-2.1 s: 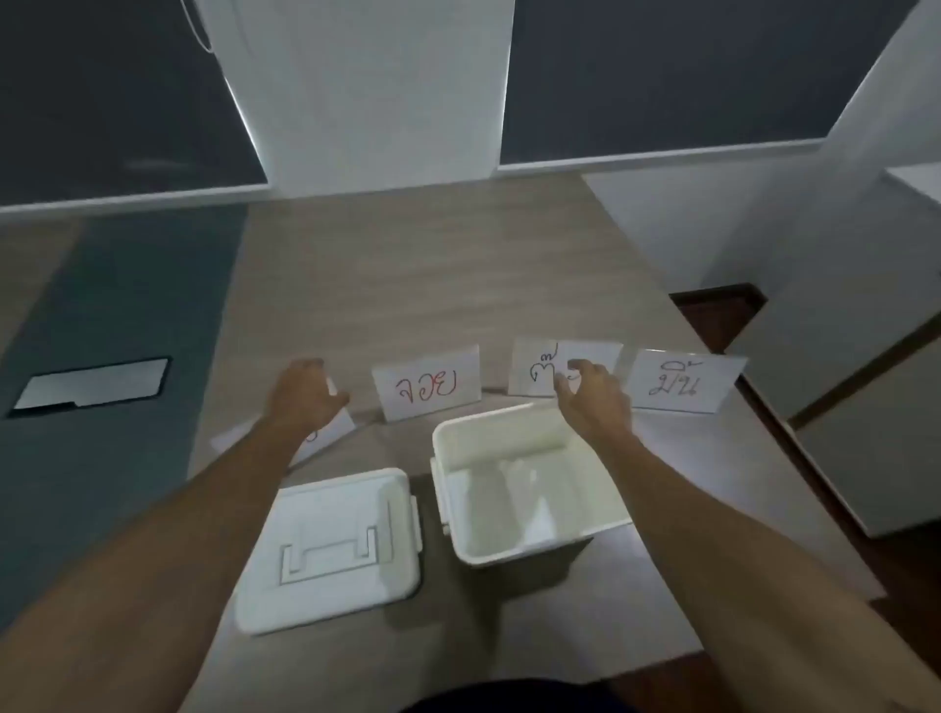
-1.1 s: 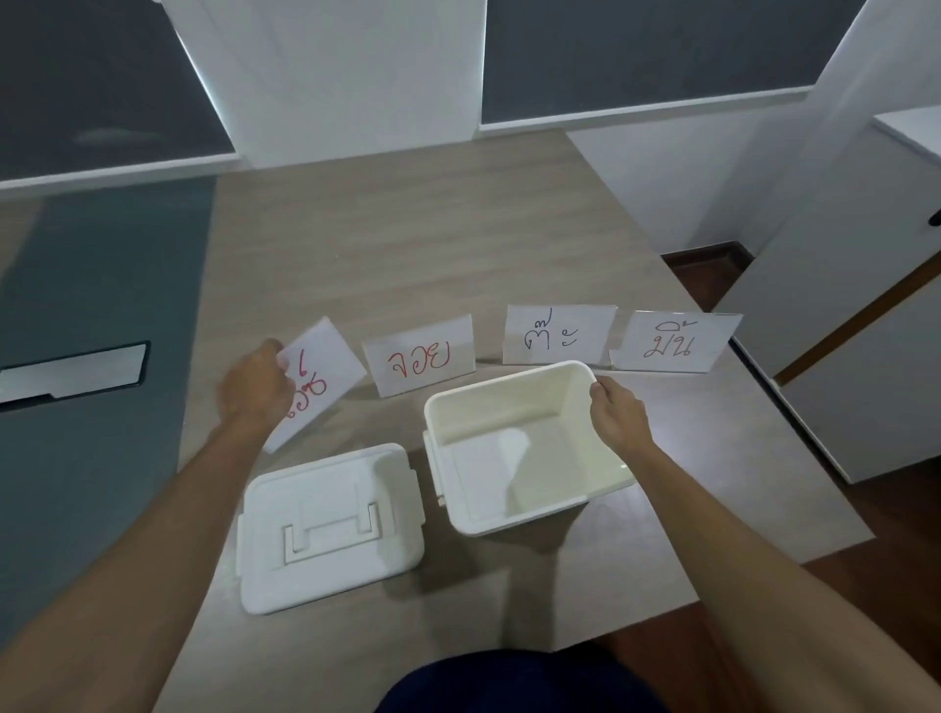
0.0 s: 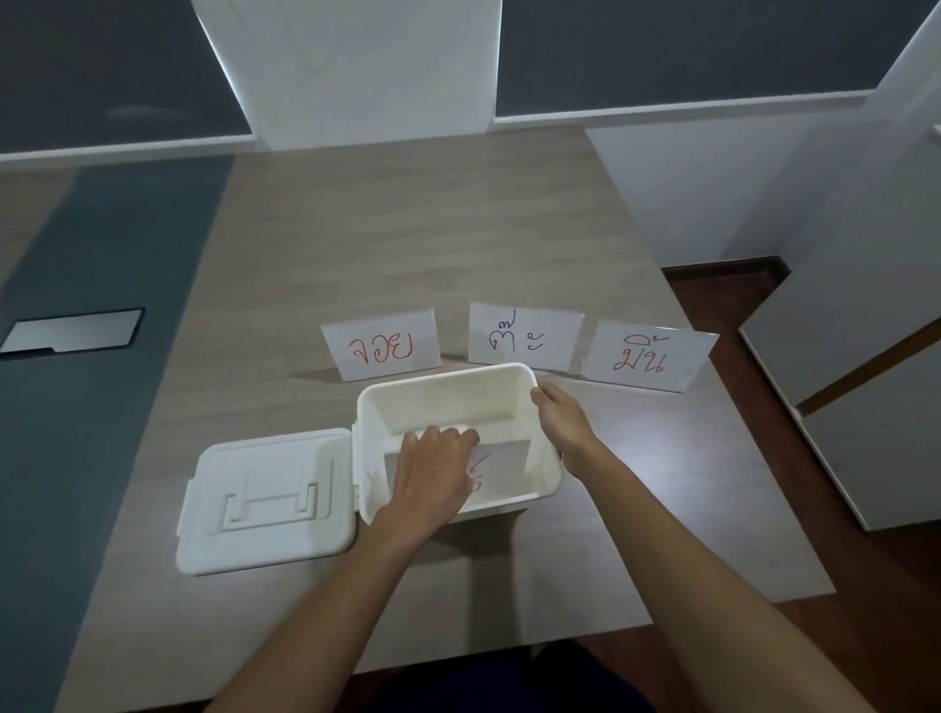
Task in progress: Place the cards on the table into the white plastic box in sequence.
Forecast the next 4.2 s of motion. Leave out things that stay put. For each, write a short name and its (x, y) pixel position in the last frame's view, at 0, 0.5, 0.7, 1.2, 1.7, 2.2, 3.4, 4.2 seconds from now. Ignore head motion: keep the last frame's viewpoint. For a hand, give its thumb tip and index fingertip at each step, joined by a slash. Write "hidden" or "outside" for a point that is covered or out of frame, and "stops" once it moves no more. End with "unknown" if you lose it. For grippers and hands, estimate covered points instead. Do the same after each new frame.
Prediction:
white card with red Thai writing ending in ซ์: (462, 473) (476, 489) (460, 505) (460, 505) (460, 505) (460, 505) hidden hidden
white card with red จอย: (382, 345) (382, 345) (382, 345) (381, 341) (386, 345) (427, 315) (465, 477) (441, 458)
left hand: (464, 458)/(471, 441) (468, 477)/(473, 481) (484, 465)/(471, 488) (403, 337)/(399, 327) (385, 328)/(386, 316) (418, 312)/(418, 299) (465, 474)/(464, 486) (361, 406)/(349, 379)
right hand: (537, 393)/(522, 387) (539, 391)/(524, 383) (539, 391)/(524, 385) (536, 384)/(522, 385) (534, 379)/(521, 384) (533, 379)/(522, 383) (536, 379)/(524, 377) (529, 331)/(533, 298)

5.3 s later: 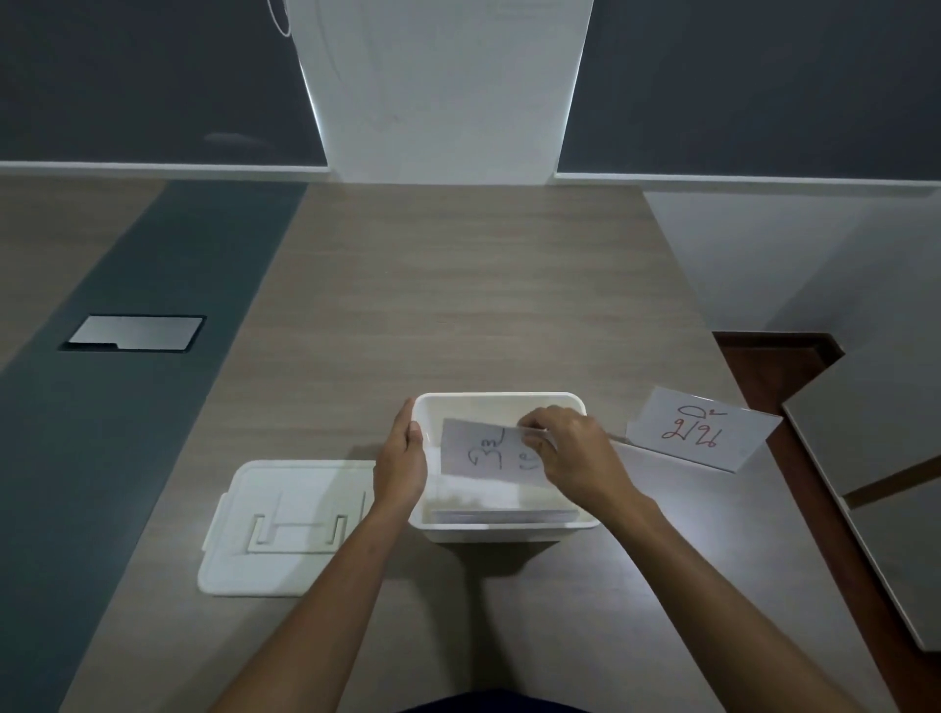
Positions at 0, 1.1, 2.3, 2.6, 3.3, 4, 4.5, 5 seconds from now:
white card with dark ต๊ะ: (510, 454) (501, 510) (501, 510) (501, 510) (501, 510) hidden hidden hidden
white card with red มิ้น: (701, 428) (701, 428) (649, 411) (582, 348) (507, 446) (492, 499) (486, 504) (481, 506)
left hand: (412, 424)/(415, 398) (411, 424)/(413, 397) (413, 423)/(415, 396) (413, 422)/(416, 395) (411, 421)/(414, 394) (410, 423)/(415, 395) (410, 424)/(414, 396) (357, 449)/(353, 432)
right hand: (529, 432)/(522, 426) (502, 491)/(502, 491) (658, 391)/(652, 383) (589, 331)/(584, 317) (506, 422)/(497, 415) (478, 489)/(468, 489) (473, 492)/(465, 495) (458, 479)/(460, 485)

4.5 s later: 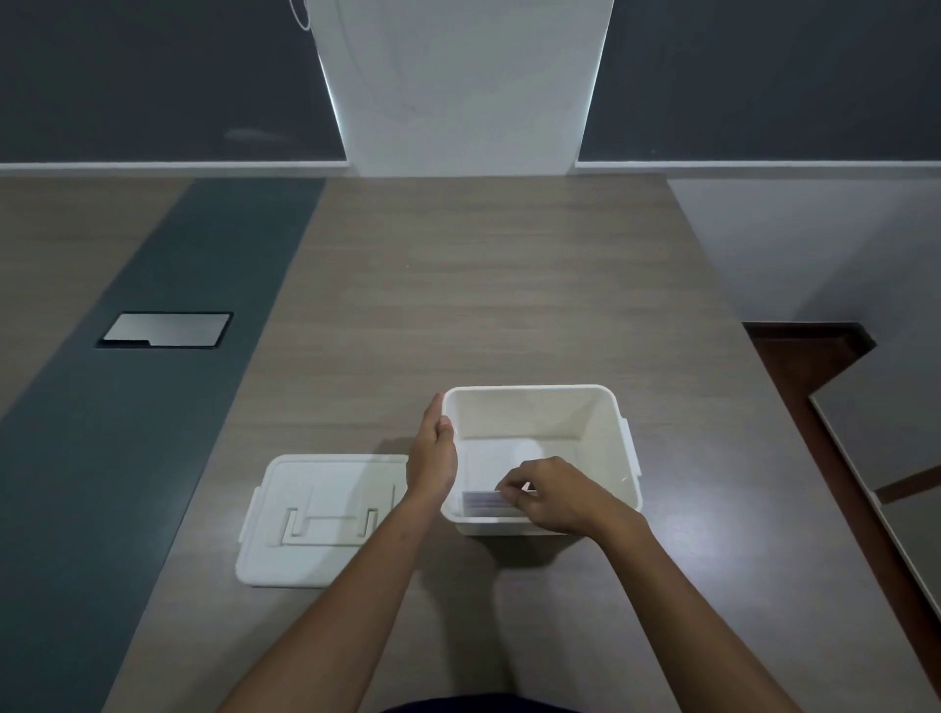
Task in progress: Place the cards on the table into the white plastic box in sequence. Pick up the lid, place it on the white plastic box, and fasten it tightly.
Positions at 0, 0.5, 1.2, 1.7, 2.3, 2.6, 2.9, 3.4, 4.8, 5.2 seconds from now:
white plastic lid with handle: (331, 519) (331, 519) (325, 522) (331, 519) (284, 466) (291, 423) (430, 425) (547, 460) (533, 446) (533, 445)
left hand: (441, 418)/(444, 390) (388, 444)/(383, 427) (295, 511)/(244, 517) (274, 520)/(244, 521) (200, 477)/(194, 485) (186, 435)/(183, 440) (329, 424)/(320, 436) (460, 446)/(444, 454) (449, 434)/(443, 430) (445, 435)/(436, 416)
right hand: (507, 486)/(498, 489) (492, 473)/(492, 479) (362, 480)/(370, 455) (371, 530)/(415, 493) (332, 472)/(368, 437) (355, 424)/(383, 397) (513, 420)/(535, 393) (642, 461)/(655, 437) (620, 439)/(637, 423) (627, 438)/(631, 414)

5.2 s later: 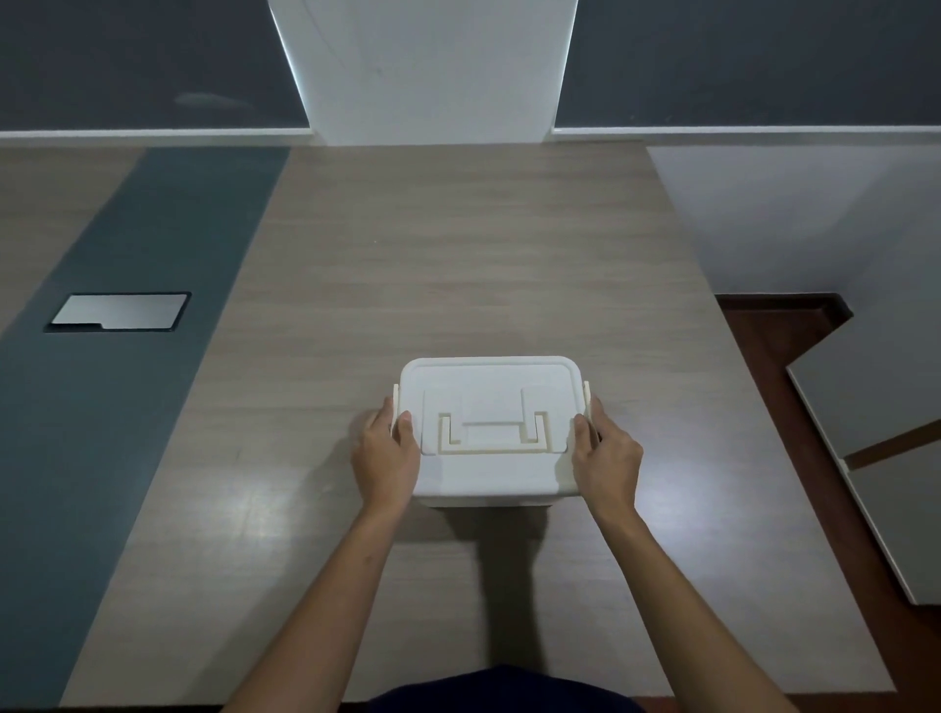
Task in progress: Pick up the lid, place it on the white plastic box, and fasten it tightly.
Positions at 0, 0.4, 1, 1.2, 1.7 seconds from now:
white plastic box: (493, 451) (491, 447) (486, 399) (486, 386) (487, 387)
white plastic lid with handle: (493, 426) (491, 424) (486, 374) (486, 361) (487, 359)
left hand: (401, 417)/(393, 398) (400, 412)/(386, 391) (401, 366)/(391, 346) (403, 352)/(393, 334) (383, 402)/(359, 396)
right hand: (586, 417)/(591, 393) (580, 416)/(590, 392) (571, 366)/(577, 345) (571, 355)/(577, 333) (577, 421)/(598, 400)

